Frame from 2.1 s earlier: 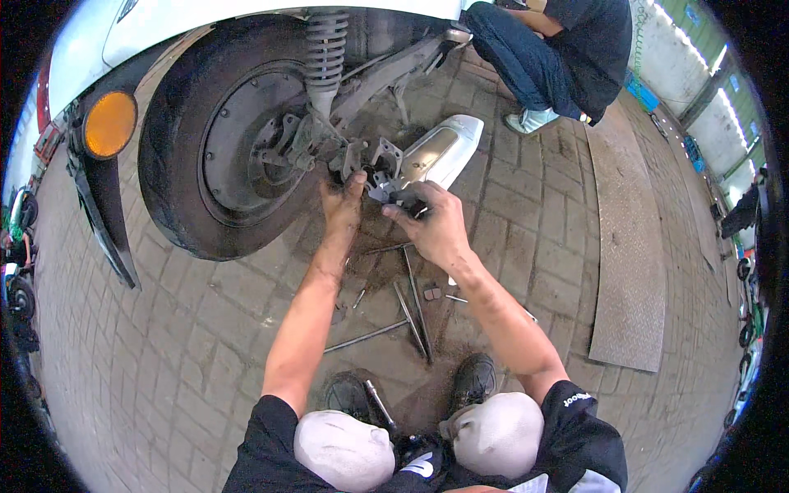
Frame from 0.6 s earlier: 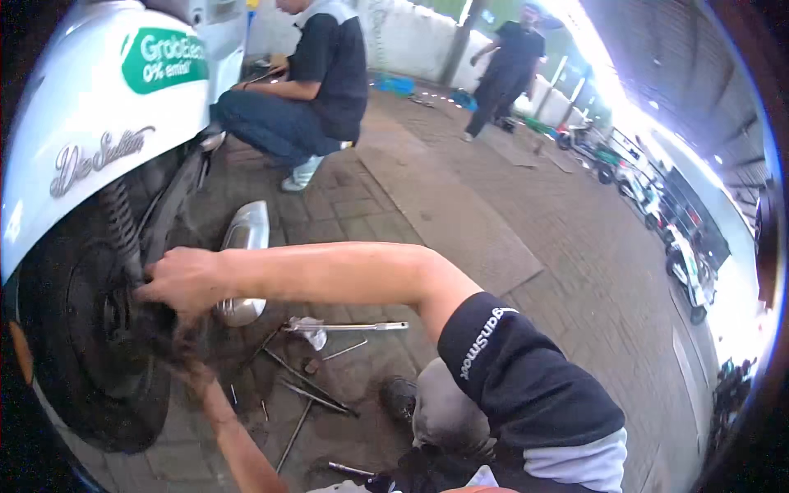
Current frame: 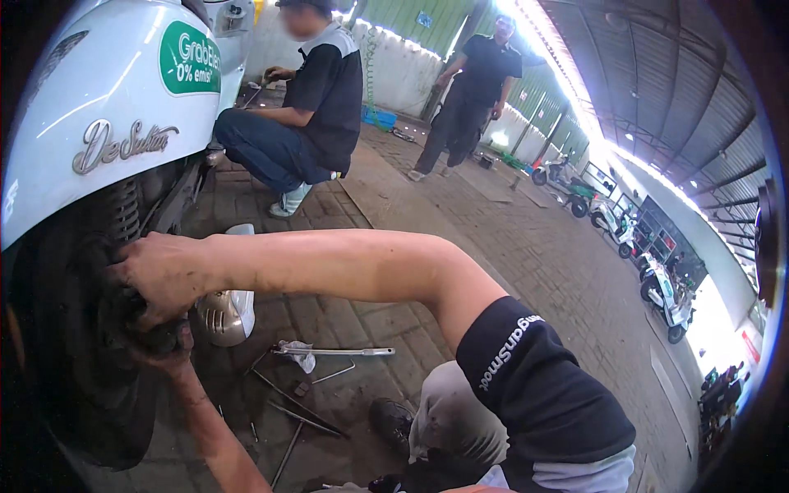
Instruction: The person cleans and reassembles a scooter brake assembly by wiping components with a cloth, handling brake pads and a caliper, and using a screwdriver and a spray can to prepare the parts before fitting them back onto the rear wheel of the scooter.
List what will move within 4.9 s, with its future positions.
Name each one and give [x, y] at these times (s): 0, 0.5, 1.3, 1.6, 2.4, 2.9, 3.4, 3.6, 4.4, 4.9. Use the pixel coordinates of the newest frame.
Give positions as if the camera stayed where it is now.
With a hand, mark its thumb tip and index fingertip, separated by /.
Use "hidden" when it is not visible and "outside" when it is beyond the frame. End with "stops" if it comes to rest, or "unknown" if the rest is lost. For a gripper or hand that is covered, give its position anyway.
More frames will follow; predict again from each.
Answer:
dark metal brake caliper: [142, 318] [145, 316] [155, 335] [163, 328] [173, 324] [176, 322] [180, 329] [182, 320] [180, 266] [185, 300]
left hand: [175, 327]/[119, 340] [177, 321]/[115, 321] [187, 329]/[131, 333] [193, 334]/[155, 321] [219, 334]/[154, 318] [213, 336]/[161, 311] [228, 339]/[163, 317] [223, 348]/[153, 324] [200, 304]/[142, 251] [189, 309]/[193, 268]
right hand: [145, 332]/[125, 288] [148, 320]/[118, 282] [159, 328]/[144, 291] [166, 336]/[143, 297] [179, 331]/[163, 290] [174, 324]/[169, 298] [188, 342]/[170, 294] [190, 327]/[177, 276] [159, 249]/[158, 236] [171, 292]/[167, 279]

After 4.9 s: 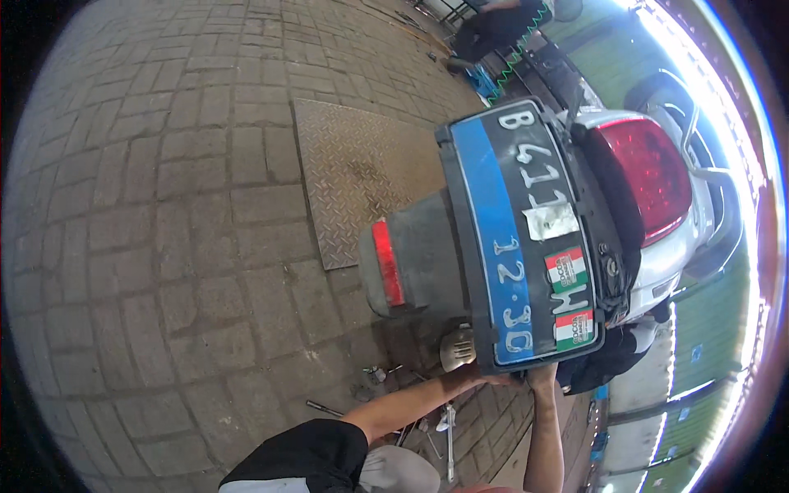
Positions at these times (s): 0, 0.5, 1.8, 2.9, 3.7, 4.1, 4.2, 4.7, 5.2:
dark metal brake caliper: [534, 364] [510, 367] [499, 364] [517, 364] [497, 372] [496, 370] [498, 363] [512, 355] [510, 353]
left hand: [512, 356]/[529, 347] [503, 382]/[514, 361] [462, 356]/[464, 343] [510, 340]/[521, 338] [491, 371]/[499, 347] [495, 350]/[501, 344] [499, 339]/[511, 345] [532, 337]/[526, 335] [525, 337]/[524, 332]
right hand: [530, 348]/[532, 339] [506, 368]/[520, 351] [504, 375]/[524, 362] [521, 375]/[535, 357] [498, 381]/[514, 364] [504, 402]/[521, 379] [485, 422]/[493, 410] [412, 442]/[414, 435] [433, 453]/[432, 451]

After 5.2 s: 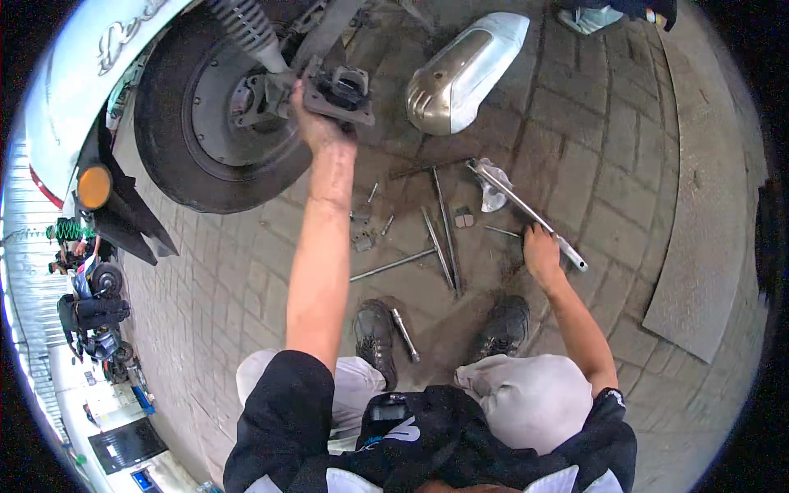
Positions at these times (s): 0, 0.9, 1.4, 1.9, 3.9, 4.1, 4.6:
dark metal brake caliper: [339, 94] [356, 84] [354, 92] [349, 89] [303, 102] [302, 112] [300, 93]
silver L-shaped hex key: [505, 232] [379, 111] [368, 125] [483, 167] hidden hidden [434, 262]
left hand: [293, 84]/[320, 63] [314, 74]/[339, 76] [315, 79]/[333, 82] [294, 89]/[323, 67] [311, 91]/[312, 75] [312, 90]/[309, 80] [303, 98]/[309, 73]
right hand: [529, 237]/[531, 233] [391, 125]/[398, 116] [366, 142]/[387, 125] [486, 210]/[500, 189] [292, 152]/[272, 128] [300, 171]/[265, 132] [310, 164]/[283, 116]

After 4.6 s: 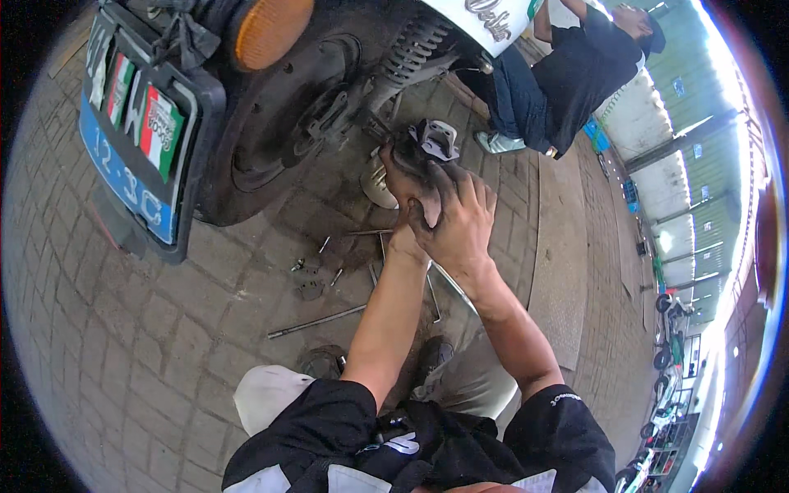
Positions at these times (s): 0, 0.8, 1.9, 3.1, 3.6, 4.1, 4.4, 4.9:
dark metal brake caliper: [425, 150] [413, 145] [410, 146] [419, 150] [411, 146] [408, 150] [403, 157] [417, 148]
left hand: [391, 147]/[419, 135] [378, 134]/[400, 112] [376, 136]/[399, 116] [380, 135]/[402, 117] [380, 134]/[399, 111] [371, 140]/[401, 120] [369, 136]/[396, 114] [380, 126]/[412, 107]
right hand: [418, 208]/[433, 166] [444, 152]/[416, 141] [429, 160]/[416, 149] [448, 171]/[422, 148] [435, 155]/[424, 146] [441, 163]/[413, 147] [441, 161]/[410, 146] [461, 307]/[460, 300]

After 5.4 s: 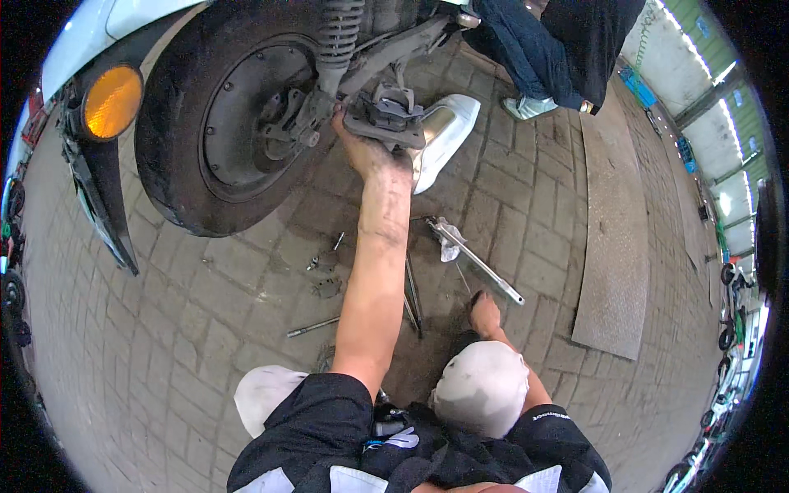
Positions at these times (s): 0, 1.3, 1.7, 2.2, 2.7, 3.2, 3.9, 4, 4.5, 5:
dark metal brake caliper: [386, 117] [379, 106] [383, 108] [391, 116] [382, 110] [369, 116] [371, 131] [371, 129] [389, 124] [390, 120]
silver L-shaped hex key: [465, 281] [417, 133] [429, 145] [421, 149] [412, 143] [426, 142] [399, 159] [397, 159] [402, 156] [385, 162]
left hand: [331, 111]/[359, 88] [325, 111]/[356, 79] [328, 112]/[355, 81] [339, 115]/[366, 89] [334, 110]/[359, 81] [323, 115]/[351, 87] [325, 121]/[345, 93] [326, 120]/[344, 94] [334, 122]/[361, 95] [337, 115]/[363, 87]
right hand: [476, 302]/[479, 298] [489, 191]/[462, 148] [481, 179]/[459, 149] [440, 164]/[431, 137] [453, 178]/[445, 147] [471, 165]/[462, 144] [452, 187]/[441, 165] [451, 188]/[439, 165] [458, 190]/[450, 168] [490, 173]/[482, 157]

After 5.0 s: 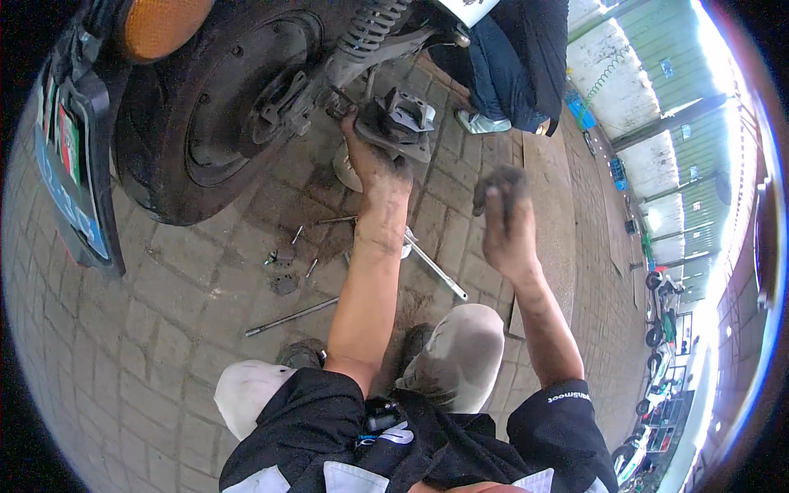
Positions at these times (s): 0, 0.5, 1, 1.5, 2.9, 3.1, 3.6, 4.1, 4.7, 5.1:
silver L-shaped hex key: [411, 167] [389, 169] [379, 166] [361, 141] [370, 150] [435, 103] [443, 159] [436, 160] [424, 151] [423, 167]
left hand: [345, 109]/[376, 86] [349, 107]/[383, 88] [349, 109]/[378, 91] [343, 108]/[376, 86] [346, 109]/[383, 89] [361, 103]/[386, 94] [371, 101]/[384, 99] [363, 105]/[386, 96] [370, 109]/[386, 108] [353, 115]/[383, 98]
right hand: [490, 188]/[484, 174] [438, 139]/[403, 138] [425, 136]/[391, 124] [433, 135]/[392, 111] [431, 137]/[400, 115] [474, 151]/[462, 122] [471, 201]/[462, 166] [457, 197]/[450, 169] [447, 175]/[441, 151] [438, 204]/[430, 170]

